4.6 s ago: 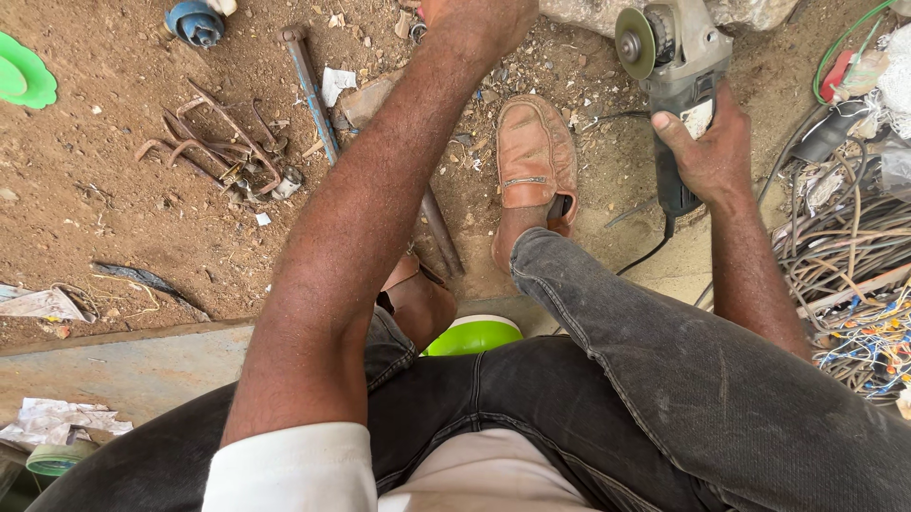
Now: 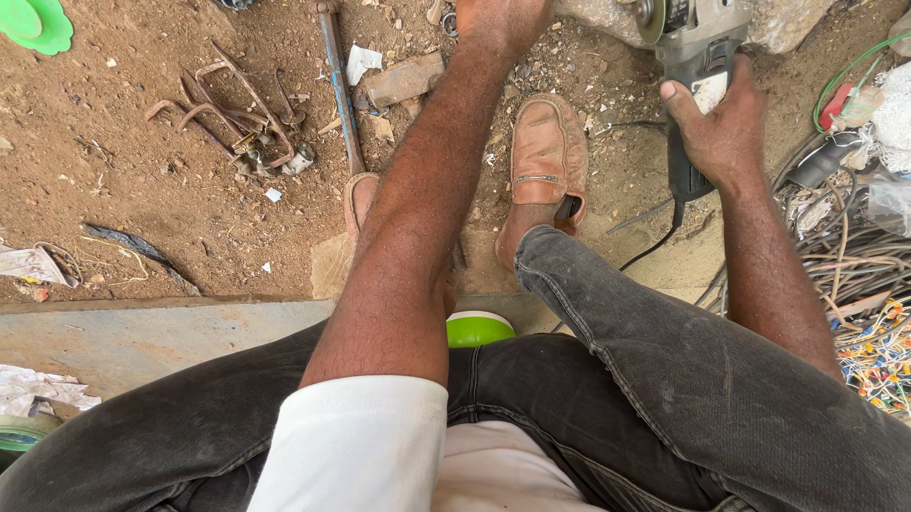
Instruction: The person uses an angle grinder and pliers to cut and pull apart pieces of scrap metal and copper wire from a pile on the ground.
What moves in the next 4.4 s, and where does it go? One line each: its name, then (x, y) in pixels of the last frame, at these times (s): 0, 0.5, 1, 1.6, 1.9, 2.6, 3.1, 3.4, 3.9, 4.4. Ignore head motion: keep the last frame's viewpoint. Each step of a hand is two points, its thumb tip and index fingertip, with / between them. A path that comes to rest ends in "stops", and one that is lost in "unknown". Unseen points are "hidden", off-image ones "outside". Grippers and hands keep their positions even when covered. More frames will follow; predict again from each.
grey and black angle grinder: (697, 78) (694, 85) (695, 90) (700, 78) (695, 88) (701, 77) (683, 91) (691, 110) (630, 130) (666, 124)
pink-handled pliers: hidden hidden hidden hidden hidden hidden hidden hidden (197, 111) (135, 30)
right hand: (669, 87)/(709, 70) (664, 102)/(708, 77) (662, 107)/(709, 85) (668, 90)/(709, 71) (663, 104)/(702, 84) (669, 93)/(714, 73) (655, 113)/(693, 94) (671, 127)/(690, 109) (627, 147)/(623, 158) (649, 135)/(669, 130)

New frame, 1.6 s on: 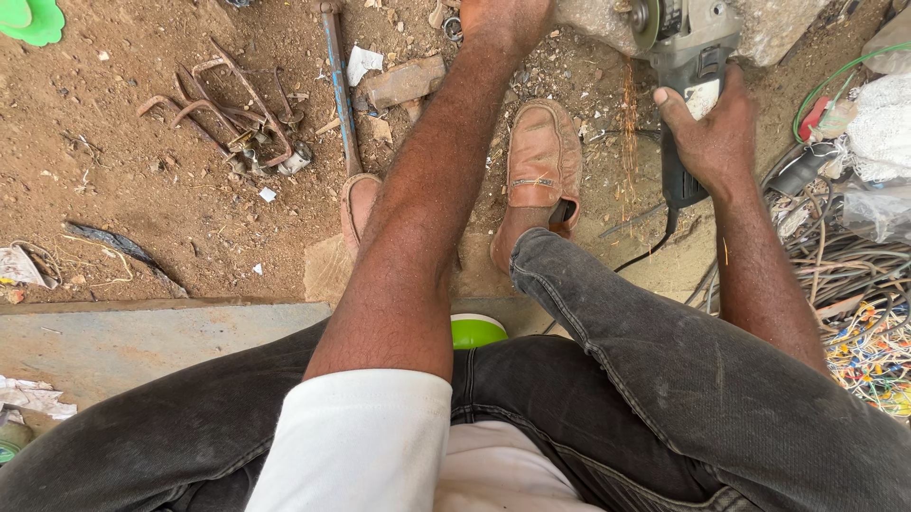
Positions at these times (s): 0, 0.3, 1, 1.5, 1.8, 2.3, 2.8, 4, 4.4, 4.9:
grey and black angle grinder: (692, 82) (687, 93) (692, 81) (676, 95) (683, 114) (621, 133) (658, 127) (649, 130) (654, 130) (664, 137)
pink-handled pliers: hidden hidden hidden hidden hidden (186, 101) (125, 15) outside outside (500, 10)
bent copper scrap with brass fitting: hidden hidden hidden hidden hidden hidden hidden hidden outside (571, 25)
left hand: (538, 9)/(529, 2) (537, 7)/(528, 1) (540, 6)/(531, 2) outside (469, 13)/(460, 10) (165, 138)/(162, 132) (105, 75)/(103, 64) outside outside (467, 50)/(461, 12)
right hand: (662, 93)/(700, 77) (656, 108)/(694, 89) (662, 97)/(705, 79) (648, 116)/(684, 98) (664, 130)/(682, 113) (619, 149)/(615, 160) (643, 137)/(661, 133) (630, 144)/(647, 138) (636, 144)/(649, 139) (649, 144)/(660, 139)

